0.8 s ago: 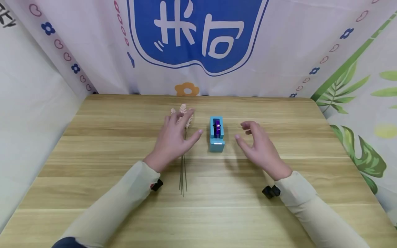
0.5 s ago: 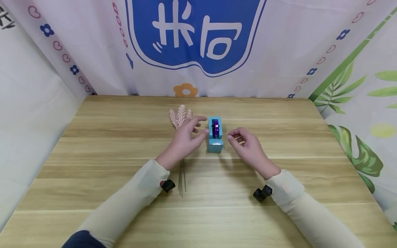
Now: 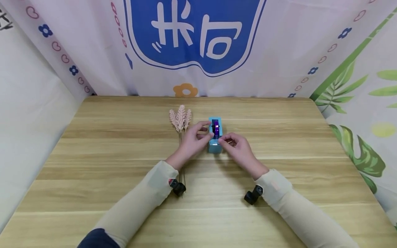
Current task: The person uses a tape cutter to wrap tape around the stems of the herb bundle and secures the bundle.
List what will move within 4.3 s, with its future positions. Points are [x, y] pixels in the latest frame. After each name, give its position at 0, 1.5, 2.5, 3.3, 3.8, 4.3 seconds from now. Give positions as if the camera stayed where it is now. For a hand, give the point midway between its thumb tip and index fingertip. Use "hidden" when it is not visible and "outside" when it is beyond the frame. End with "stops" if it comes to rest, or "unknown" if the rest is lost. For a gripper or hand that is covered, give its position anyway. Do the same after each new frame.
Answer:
right hand: [214, 140] [211, 136] [212, 142] [212, 147] [211, 151] [211, 155]

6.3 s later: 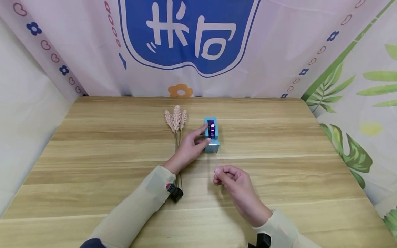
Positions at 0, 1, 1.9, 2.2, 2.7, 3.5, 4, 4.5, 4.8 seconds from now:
bundle of pink herb sprigs: [177, 137] [177, 137] [177, 137] [175, 134] [173, 126] [168, 129] [161, 152] [178, 175] [190, 177]
left hand: [204, 131] [187, 130] [172, 151] [170, 147] [163, 137] [155, 146] [138, 167] [150, 182] [165, 183]
right hand: [209, 172] [209, 177] [210, 177] [210, 177] [209, 178] [210, 176] [214, 167] [216, 156] [216, 154]

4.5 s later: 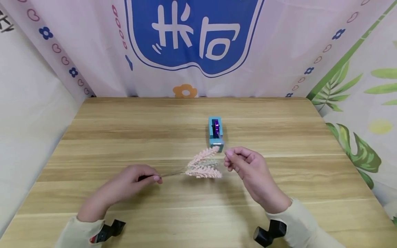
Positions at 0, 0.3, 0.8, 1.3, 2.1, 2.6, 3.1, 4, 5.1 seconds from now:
bundle of pink herb sprigs: [183, 173] [195, 176] [214, 165] [232, 158] [238, 162] [240, 164] [239, 163] [238, 162] [228, 163]
left hand: [156, 180] [170, 181] [192, 170] [206, 163] [212, 165] [214, 168] [214, 167] [214, 164] [215, 163]
right hand: [220, 155] [220, 152] [218, 157] [215, 164] [214, 173] [214, 174] [214, 171] [214, 169] [220, 167]

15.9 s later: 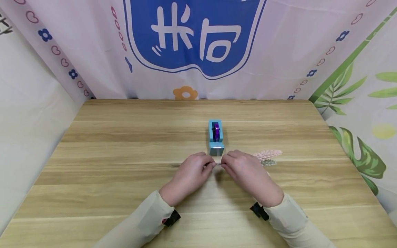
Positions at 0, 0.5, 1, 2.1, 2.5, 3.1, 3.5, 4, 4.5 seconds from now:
bundle of pink herb sprigs: [223, 164] [224, 163] [223, 163] [223, 159] [223, 158] stops
left hand: [210, 165] [210, 165] [209, 164] [211, 160] [211, 159] [211, 157] [212, 157] [212, 156] [209, 136]
right hand: [217, 165] [218, 165] [216, 164] [215, 160] [215, 158] [215, 158] stops

